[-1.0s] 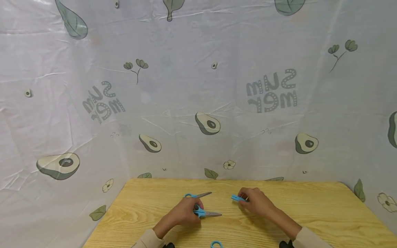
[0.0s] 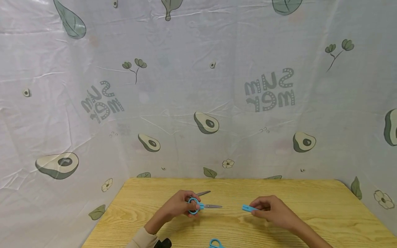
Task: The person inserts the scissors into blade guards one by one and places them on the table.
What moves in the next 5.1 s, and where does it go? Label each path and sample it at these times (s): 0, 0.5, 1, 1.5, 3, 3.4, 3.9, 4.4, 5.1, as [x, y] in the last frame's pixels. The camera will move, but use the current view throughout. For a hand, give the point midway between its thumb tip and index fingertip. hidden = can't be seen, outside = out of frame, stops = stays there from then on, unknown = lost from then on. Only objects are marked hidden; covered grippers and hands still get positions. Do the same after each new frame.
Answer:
blue-handled scissors: [202, 206] [200, 205] [198, 204] [196, 205] [206, 205] [205, 206] [205, 208] [207, 208] [209, 211]
blue plastic blade guard: [252, 209] [256, 213] [261, 213] [264, 214] [256, 214] [255, 216] [253, 218] stops
right hand: [254, 210] [258, 213] [264, 211] [266, 212] [258, 213] [256, 214] [255, 216] stops

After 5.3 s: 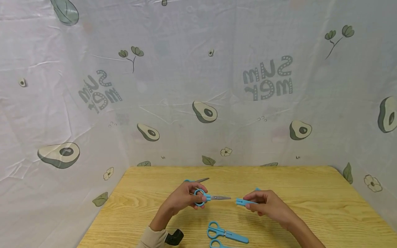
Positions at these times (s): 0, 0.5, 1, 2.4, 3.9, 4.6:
blue-handled scissors: [208, 198] [211, 199] [212, 200] [214, 201] [218, 199] [218, 199]
blue plastic blade guard: [246, 203] [245, 203] [245, 204] [243, 204] [238, 201] [237, 202]
left hand: [210, 195] [212, 197] [213, 198] [216, 200] [220, 197] [219, 198]
right hand: [249, 202] [248, 202] [247, 203] [244, 203] [240, 200] [239, 201]

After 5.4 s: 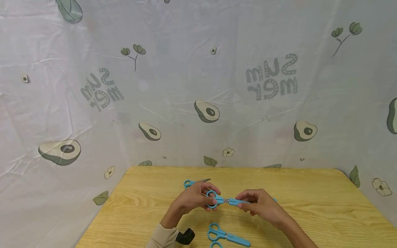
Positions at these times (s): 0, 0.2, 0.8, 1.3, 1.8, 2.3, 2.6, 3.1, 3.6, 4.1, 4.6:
left hand: [222, 199] [223, 199] [224, 199] [225, 201] [224, 201] [226, 201] [227, 202] [227, 203] stops

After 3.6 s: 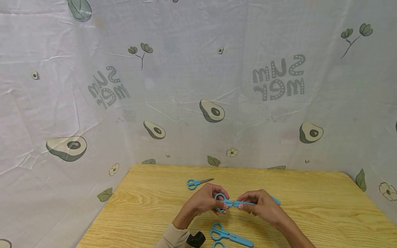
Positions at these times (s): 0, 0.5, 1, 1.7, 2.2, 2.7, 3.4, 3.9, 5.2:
blue-handled scissors: [229, 203] [228, 204] [227, 205] [226, 206] [224, 208] [224, 211] [223, 214] [223, 217] [225, 218]
blue plastic blade guard: [244, 204] [243, 205] [242, 206] [240, 209] [239, 211] [239, 215] [237, 219] [238, 222] [239, 228]
left hand: [232, 204] [232, 205] [231, 206] [228, 204] [226, 205] [224, 206] [220, 206] [220, 208] [211, 205]
right hand: [241, 203] [240, 203] [240, 205] [242, 208] [245, 211] [248, 215] [247, 220] [248, 221] [262, 219]

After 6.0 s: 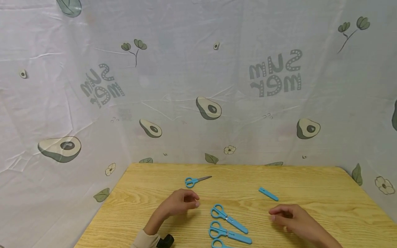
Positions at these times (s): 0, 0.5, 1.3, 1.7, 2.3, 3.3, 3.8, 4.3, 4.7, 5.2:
left hand: [203, 202] [193, 200] [189, 195] [188, 190] [190, 188] [193, 184] [195, 181] [199, 179] [201, 181] [201, 184]
right hand: [274, 213] [280, 210] [292, 208] [292, 207] [286, 207] [281, 201] [275, 197] [272, 195] [269, 195] [268, 197]

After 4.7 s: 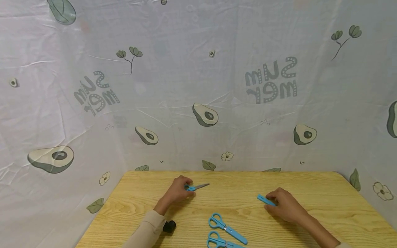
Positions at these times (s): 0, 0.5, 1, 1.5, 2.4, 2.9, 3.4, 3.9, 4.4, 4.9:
blue-handled scissors: [194, 188] [194, 190] [194, 189] [194, 190] [197, 196] [200, 197] [204, 197] [207, 199] stops
blue plastic blade guard: [267, 201] [265, 202] [265, 200] [264, 198] [263, 202] [260, 203] [260, 203] [260, 206] [259, 207] [255, 208]
left hand: [198, 188] [198, 192] [198, 191] [199, 191] [202, 196] [205, 196] [207, 194] [209, 195] stops
right hand: [268, 202] [267, 204] [266, 201] [266, 199] [264, 203] [261, 203] [262, 204] [262, 205] [262, 207] [258, 208]

